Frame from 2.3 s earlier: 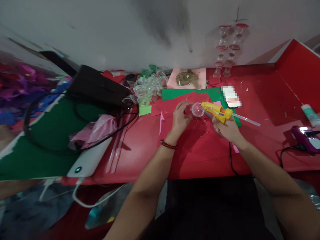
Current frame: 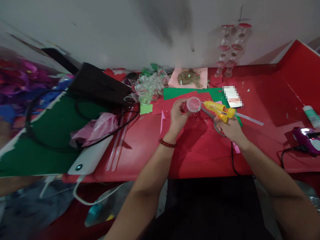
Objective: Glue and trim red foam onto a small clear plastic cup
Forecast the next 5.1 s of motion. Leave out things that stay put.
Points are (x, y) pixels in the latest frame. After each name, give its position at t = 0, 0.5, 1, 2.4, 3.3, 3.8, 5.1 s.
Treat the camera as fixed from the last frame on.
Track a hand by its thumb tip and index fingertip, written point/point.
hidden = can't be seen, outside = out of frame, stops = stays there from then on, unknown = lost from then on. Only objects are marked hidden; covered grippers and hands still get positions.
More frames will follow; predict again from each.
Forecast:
yellow hot glue gun: (220, 111) (218, 112) (215, 114) (213, 116) stops
right hand: (213, 117)/(217, 122) (211, 118)/(216, 124) (209, 120)/(213, 124) (208, 123)/(211, 127) stops

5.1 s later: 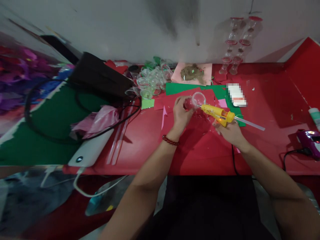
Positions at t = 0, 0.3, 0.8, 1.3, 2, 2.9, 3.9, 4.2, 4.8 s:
clear plastic hourglass-shaped cup: (196, 101) (194, 100) (193, 98) (193, 99) (193, 101) (188, 104) (191, 109) stops
yellow hot glue gun: (218, 113) (219, 114) (221, 111) (245, 100) (272, 116) stops
small red foam piece: hidden hidden hidden hidden hidden (210, 92) (199, 116) (197, 121) (193, 126)
right hand: (210, 121)/(213, 124) (211, 121)/(213, 124) (213, 118)/(218, 123) (233, 105)/(235, 111) (270, 117)/(277, 119) (212, 94)/(213, 94) (208, 110)/(215, 114) (204, 113)/(210, 113) (190, 142)/(187, 117)

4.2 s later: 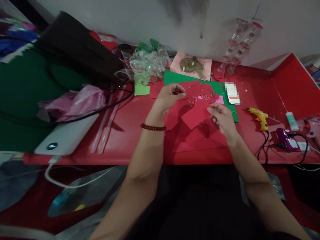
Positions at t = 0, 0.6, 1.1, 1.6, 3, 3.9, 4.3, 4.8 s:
clear plastic hourglass-shaped cup: (193, 102) (193, 102) (193, 102) (205, 105) (206, 106) (208, 105) (209, 104) (201, 97)
small red foam piece: (197, 114) (193, 119) (193, 119) (211, 106) (213, 101) (208, 99) (211, 97) (206, 91)
left hand: (185, 96)/(183, 93) (178, 87)/(174, 86) (177, 86)/(177, 88) (196, 92)/(197, 100) (201, 100)/(201, 98) (204, 100)/(203, 92) (206, 105)/(203, 93) (196, 95)/(193, 94)
right hand: (205, 106)/(210, 107) (189, 133)/(187, 109) (196, 131)/(191, 109) (201, 114)/(209, 95) (214, 104)/(216, 108) (212, 105)/(213, 109) (213, 106)/(213, 110) (209, 113)/(211, 112)

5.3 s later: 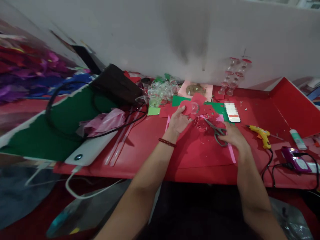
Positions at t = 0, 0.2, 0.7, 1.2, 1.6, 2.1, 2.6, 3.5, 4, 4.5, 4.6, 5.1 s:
clear plastic hourglass-shaped cup: (191, 109) (188, 108) (191, 106) (193, 108) (202, 111) (200, 111) (197, 112) (201, 115) (201, 117) (198, 112) (202, 113) (208, 122)
small red foam piece: (197, 103) (194, 102) (196, 102) (198, 103) (207, 105) (206, 106) (204, 107) (207, 111) (205, 114) (201, 111) (205, 112) (210, 119)
scissors with grey-green handles: (218, 126) (217, 123) (228, 123) (227, 126) (222, 126) (220, 126) (218, 127) (225, 128) (224, 129) (230, 123) (230, 124) (237, 124)
left hand: (185, 107)/(185, 107) (182, 106)/(182, 106) (183, 101)/(187, 104) (185, 106)/(186, 111) (194, 110)/(193, 111) (193, 108)/(194, 109) (191, 108)/(191, 108) (196, 112)/(194, 101) (195, 115)/(193, 100) (191, 111)/(194, 107) (194, 111)/(196, 111) (204, 118)/(206, 116)

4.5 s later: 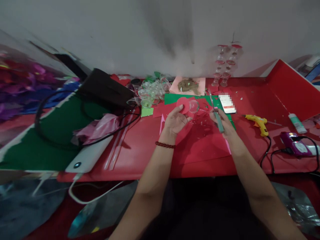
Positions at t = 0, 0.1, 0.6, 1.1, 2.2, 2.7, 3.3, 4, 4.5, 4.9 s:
clear plastic hourglass-shaped cup: (190, 107) (194, 108) (201, 116) (203, 123) (195, 105) (194, 104) (192, 106) (194, 107) (194, 108) (192, 108)
small red foam piece: (194, 105) (197, 107) (203, 113) (202, 124) (196, 101) (195, 101) (193, 101) (196, 102) (197, 104) (194, 104)
scissors with grey-green handles: (217, 115) (215, 116) (218, 115) (216, 118) (210, 121) stops
left hand: (183, 106)/(185, 102) (186, 106)/(187, 106) (196, 112)/(198, 110) (198, 124)/(202, 109) (191, 107)/(191, 108) (191, 106)/(190, 108) (188, 105)/(187, 107) (188, 106)/(187, 107) (191, 107)/(189, 108) (188, 106)/(187, 106)
right hand: (206, 115)/(210, 113) (205, 116)/(210, 112) (208, 114)/(213, 110) (208, 117)/(212, 112) (200, 118)/(204, 118) (201, 118)/(205, 119) (199, 120)/(203, 120) (202, 118)/(206, 119) (202, 118)/(206, 119) (200, 121)/(205, 121)

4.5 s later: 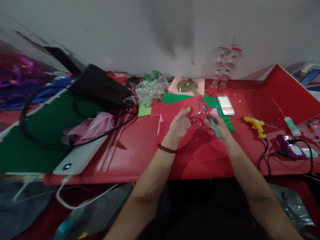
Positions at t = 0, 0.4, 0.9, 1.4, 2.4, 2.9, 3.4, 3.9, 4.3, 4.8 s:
clear plastic hourglass-shaped cup: (194, 109) (192, 109) (188, 108) (194, 109) (191, 108) (194, 109) (192, 110) (189, 113) (186, 107) (187, 106)
small red foam piece: (197, 105) (194, 105) (191, 104) (196, 105) (193, 106) (196, 107) (194, 108) (191, 111) (189, 106) (190, 105)
left hand: (191, 108)/(189, 109) (188, 107)/(187, 107) (183, 105)/(181, 106) (188, 106)/(187, 104) (186, 106)/(182, 103) (188, 107)/(188, 104) (187, 107)/(185, 99) (185, 113)/(182, 95) (179, 105)/(180, 97) (177, 102)/(181, 104)
right hand: (202, 119)/(205, 120) (200, 122)/(205, 122) (199, 123)/(204, 123) (204, 119)/(206, 121) (201, 122)/(205, 123) (203, 120)/(206, 121) (201, 125)/(205, 124) (202, 128)/(204, 126) (201, 125)/(207, 123) (199, 123)/(205, 117)

